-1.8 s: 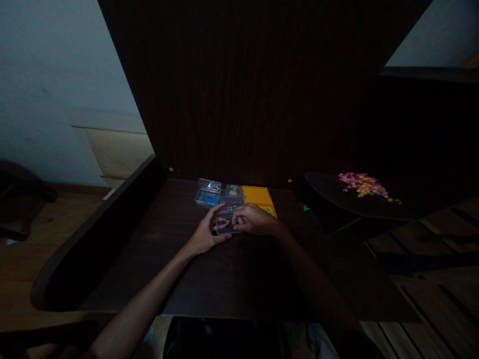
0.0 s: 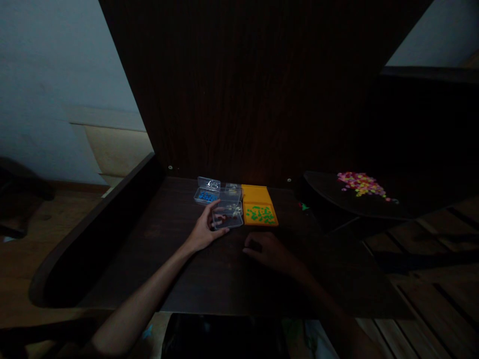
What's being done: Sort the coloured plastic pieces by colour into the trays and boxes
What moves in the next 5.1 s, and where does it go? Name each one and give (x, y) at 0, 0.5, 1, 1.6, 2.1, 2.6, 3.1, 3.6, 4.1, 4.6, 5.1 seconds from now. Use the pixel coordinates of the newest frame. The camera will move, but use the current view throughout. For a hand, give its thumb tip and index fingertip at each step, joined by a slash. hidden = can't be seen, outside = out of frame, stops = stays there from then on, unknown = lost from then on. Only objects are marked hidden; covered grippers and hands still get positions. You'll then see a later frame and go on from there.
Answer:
left hand: (229, 230)/(220, 202) (231, 236)/(225, 206) (232, 236)/(225, 205) (232, 236)/(224, 204) (232, 236)/(224, 205) (231, 234)/(224, 204) (232, 236)/(225, 205) (231, 234)/(224, 204) (226, 224)/(214, 199) (228, 228)/(218, 200) (232, 239)/(228, 208)
right hand: (245, 251)/(247, 250) (240, 229)/(238, 226) (244, 224)/(240, 226) (246, 231)/(237, 225) (245, 228)/(237, 222) (240, 231)/(236, 224) (237, 237)/(237, 234) (240, 232)/(236, 220) (237, 241)/(232, 236) (239, 233)/(238, 232) (241, 224)/(237, 222)

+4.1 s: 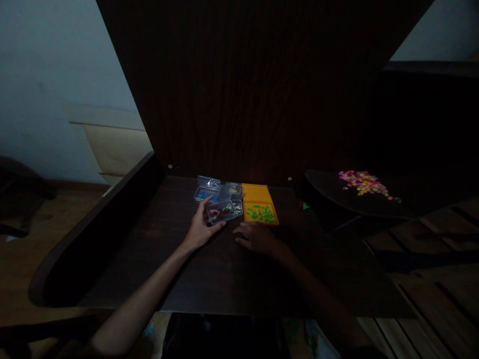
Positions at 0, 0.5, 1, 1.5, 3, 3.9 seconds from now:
clear plastic box: (224, 211) (226, 214) (230, 224) (226, 214) (230, 223) (228, 219)
left hand: (226, 223)/(214, 197) (228, 227)/(218, 199) (232, 238)/(228, 207) (229, 227)/(218, 199) (232, 237)/(226, 205) (232, 232)/(224, 203)
right hand: (237, 240)/(233, 235) (239, 232)/(239, 231) (241, 223)/(237, 221) (241, 230)/(239, 229) (236, 220)/(235, 220) (238, 225)/(239, 227)

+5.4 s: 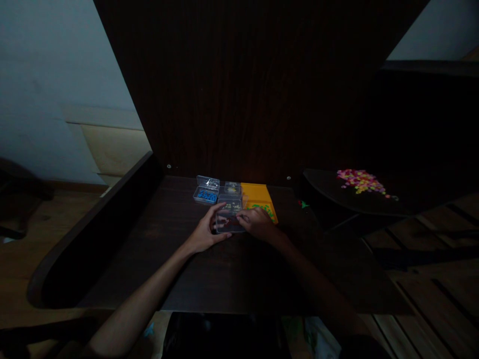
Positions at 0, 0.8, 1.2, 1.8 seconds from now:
right hand: (238, 219)/(237, 219) (253, 253)/(244, 244) (255, 250)/(248, 242) (258, 248)/(253, 247)

